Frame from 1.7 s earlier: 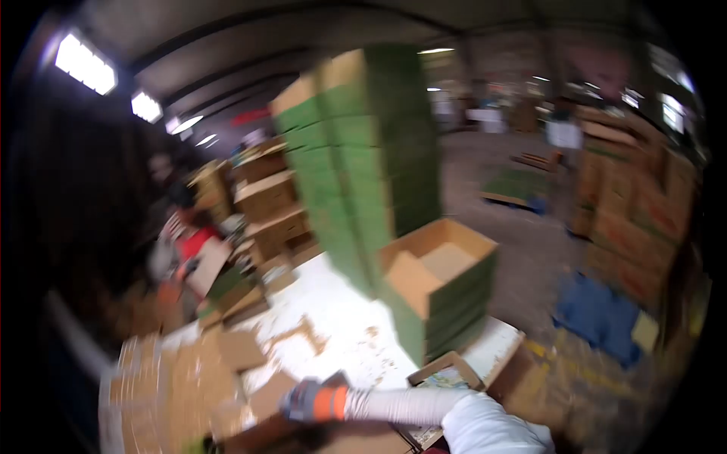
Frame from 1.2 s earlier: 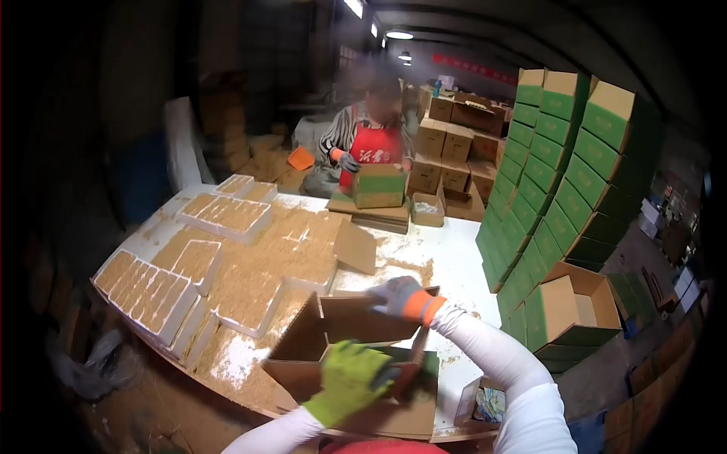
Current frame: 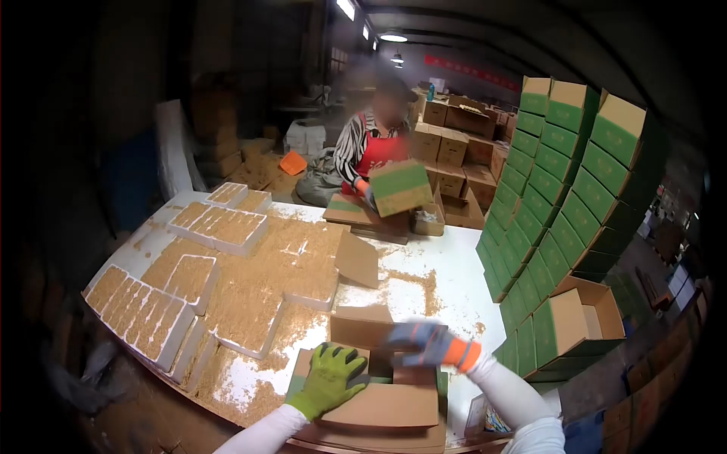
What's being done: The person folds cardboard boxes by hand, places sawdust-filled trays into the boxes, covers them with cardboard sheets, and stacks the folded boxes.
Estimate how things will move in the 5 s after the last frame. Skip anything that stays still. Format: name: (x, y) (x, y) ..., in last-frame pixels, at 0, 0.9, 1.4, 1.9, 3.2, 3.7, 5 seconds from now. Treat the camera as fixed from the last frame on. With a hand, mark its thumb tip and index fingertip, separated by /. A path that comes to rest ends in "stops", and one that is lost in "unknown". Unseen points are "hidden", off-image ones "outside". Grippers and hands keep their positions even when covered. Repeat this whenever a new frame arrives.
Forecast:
green and brown cardboard box: (373, 375) (357, 377) (356, 393) (360, 392) (293, 383) (353, 405) (353, 405)
white sawdust-filled tray: (244, 316) (244, 316) (244, 316) (244, 312) (353, 393) (350, 407) (353, 405)
brown cardboard sheet: (363, 312) (363, 312) (363, 312) (363, 312) (363, 312) (363, 312) (323, 283)
left hand: (365, 386)/(360, 361) (305, 383)/(294, 365) (261, 356)/(253, 365) (233, 323)/(231, 340) (286, 372)/(292, 365) (320, 334)/(316, 333) (300, 298)/(300, 279)
right hand: (401, 360)/(392, 333) (414, 424)/(419, 398) (379, 372)/(388, 339) (375, 369)/(384, 340) (389, 392)/(410, 366) (377, 404)/(398, 409) (512, 405)/(511, 405)

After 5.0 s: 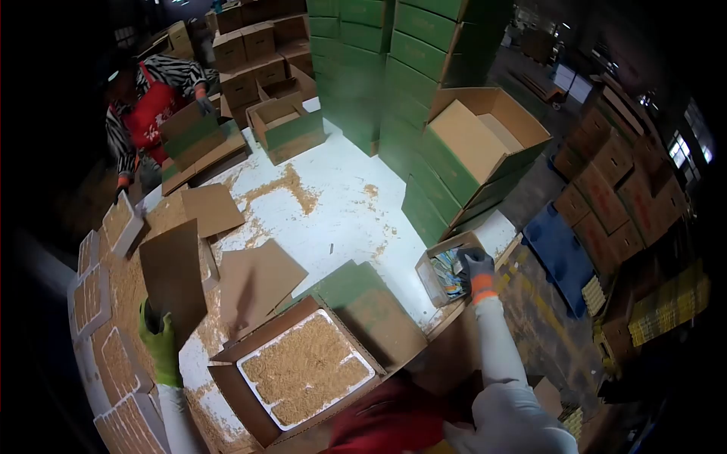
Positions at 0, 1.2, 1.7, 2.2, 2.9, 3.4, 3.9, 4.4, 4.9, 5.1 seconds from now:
green and brown cardboard box: (301, 372) (285, 372) (443, 107) (502, 112) (475, 114) stops
green and brown cardboard box: (363, 312) (363, 312) (363, 312) (363, 312) (309, 349) (256, 379) (228, 368) (225, 379) (228, 374) (238, 370)
brown cardboard sheet: (174, 278) (294, 372) (436, 109) (491, 110) hidden hidden hidden hidden hidden hidden
small cardboard box of packets: (451, 270) (451, 270) (451, 270) (451, 270) (451, 270) (451, 270) (403, 299) (347, 365) stops
left hand: (169, 313)/(153, 294) (262, 388)/(237, 377) (397, 172)/(378, 152) (450, 149)/(441, 127) (263, 411)/(241, 404) (242, 452)/(204, 428) (189, 434)/(169, 424) (164, 410)/(130, 385) outside/(243, 441) outside/(173, 433)
right hand: (460, 257)/(460, 257) (325, 350)/(337, 316) (563, 150)/(568, 141) (519, 164)/(529, 153) (375, 332)/(383, 310) (341, 353)/(335, 325) (391, 307)/(392, 291) (234, 388)/(220, 359) (181, 361)/(173, 341) (176, 360)/(168, 340)

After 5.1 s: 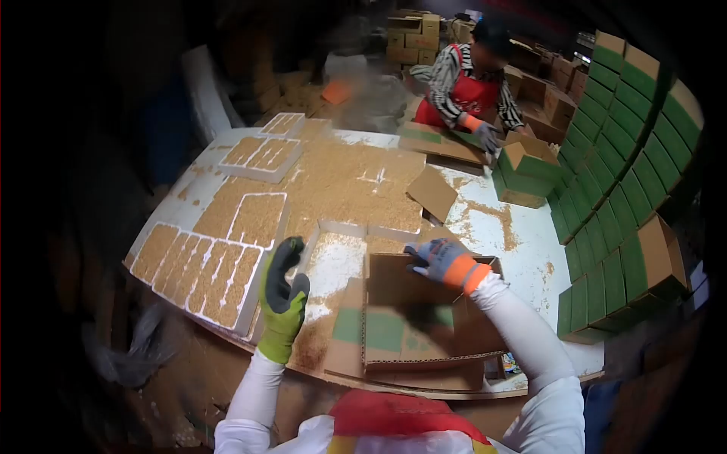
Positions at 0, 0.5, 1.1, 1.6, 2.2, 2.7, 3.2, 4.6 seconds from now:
green and brown cardboard box: (429, 312) (419, 309) (420, 321) (409, 337) (375, 336) (417, 351) (362, 344) (406, 344)
white sawdust-filled tray: (216, 278) (216, 278) (216, 278) (216, 278) (223, 295) (242, 278) (421, 328) (414, 342)
left hand: (394, 359)/(410, 318) (408, 329)/(415, 300) (391, 318)/(357, 292) (356, 331)/(343, 313) (374, 328)/(361, 314) (367, 326)/(368, 311) (360, 331)/(362, 312) (422, 274)/(436, 257)
right hand: (405, 268)/(408, 250) (463, 368)/(448, 333) (460, 303)/(479, 276) (464, 346)/(465, 333) (261, 268)/(276, 266) (277, 264)/(301, 248) (476, 339)/(484, 318) (517, 342)/(521, 347)

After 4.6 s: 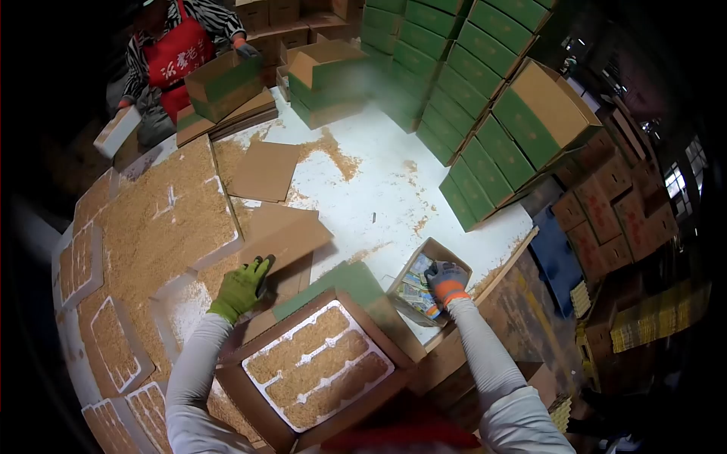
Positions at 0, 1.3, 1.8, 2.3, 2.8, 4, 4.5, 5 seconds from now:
green and brown cardboard box: (312, 372) (302, 369) (437, 214) (575, 95) (558, 85) stops
green and brown cardboard box: (352, 289) (352, 289) (352, 289) (352, 289) (352, 289) (277, 339) (284, 339) (272, 354)
brown cardboard sheet: (284, 244) (307, 376) (442, 214) hidden hidden hidden hidden hidden
left hand: (267, 290)/(267, 259) (283, 401)/(254, 386) (375, 274)/(387, 239) (573, 87)/(537, 89) (433, 201)/(422, 187) (228, 388)/(190, 352) outside/(342, 450) (267, 398)/(250, 373)
right hand: (426, 273)/(435, 273) (345, 361)/(351, 318) (556, 210)/(545, 173) (577, 140)/(582, 132) (579, 173)/(577, 166) (320, 332)/(313, 298) (226, 329)/(226, 300) (384, 409)/(320, 362)

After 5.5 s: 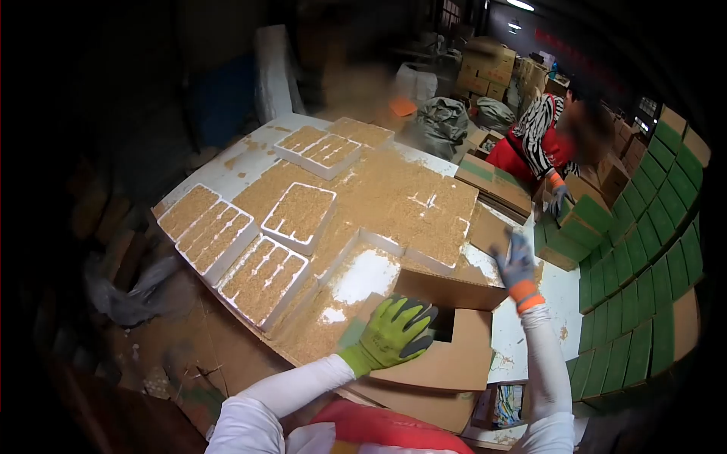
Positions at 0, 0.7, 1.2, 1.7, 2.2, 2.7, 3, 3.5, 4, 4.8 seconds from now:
green and brown cardboard box: (432, 335) (439, 339) (421, 368) (432, 367) (415, 373) (397, 338) (387, 351) (422, 365) stops
white sawdust-filled tray: (262, 280) (262, 280) (262, 280) (270, 267) (386, 294) (452, 359) (446, 362) (421, 368) (435, 364) (435, 364)
brown cardboard sheet: (465, 291) (465, 291) (465, 291) (465, 291) (465, 291) (465, 291) (465, 291) (465, 291) (464, 298) (471, 258)
left hand: (424, 341)/(422, 307) (385, 365)/(379, 328) (333, 336)/(302, 318) (262, 285)/(256, 295) (318, 331)/(319, 311) (378, 356)/(385, 326) (378, 358)/(381, 329) (375, 340)/(386, 318) (443, 304)/(440, 277) (429, 281)/(445, 265)
right hand: (482, 283)/(482, 260) (457, 399)/(481, 381) (465, 354)/(490, 323) (468, 350)/(489, 323) (479, 339)/(485, 320) (485, 405)/(494, 385) (483, 398)/(489, 380) (449, 384)/(465, 386) (492, 403)/(502, 395) (513, 389)/(516, 386)

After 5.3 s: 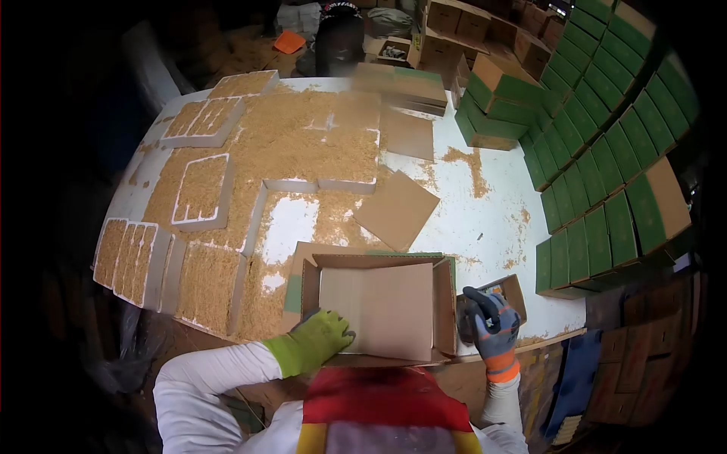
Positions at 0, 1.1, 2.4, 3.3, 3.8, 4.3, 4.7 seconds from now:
green and brown cardboard box: (377, 309) (573, 173) (685, 201) stops
green and brown cardboard box: (298, 289) (298, 289) (402, 302) (350, 283) (320, 296) (367, 278) (362, 278)
brown cardboard sheet: (377, 311) (584, 162) hidden hidden hidden hidden hidden
left hand: (338, 349)/(343, 340) (527, 210)/(531, 199) (310, 295)/(290, 282) (316, 285)/(310, 222) (408, 365)/(411, 339) (339, 312)/(353, 285) (316, 257)/(334, 247)
right hand: (479, 309)/(480, 298) (652, 255)/(655, 230) (484, 338)/(495, 322) (433, 284)/(447, 270) (382, 234)/(393, 219) (377, 228)/(378, 188) (392, 319)/(390, 287)

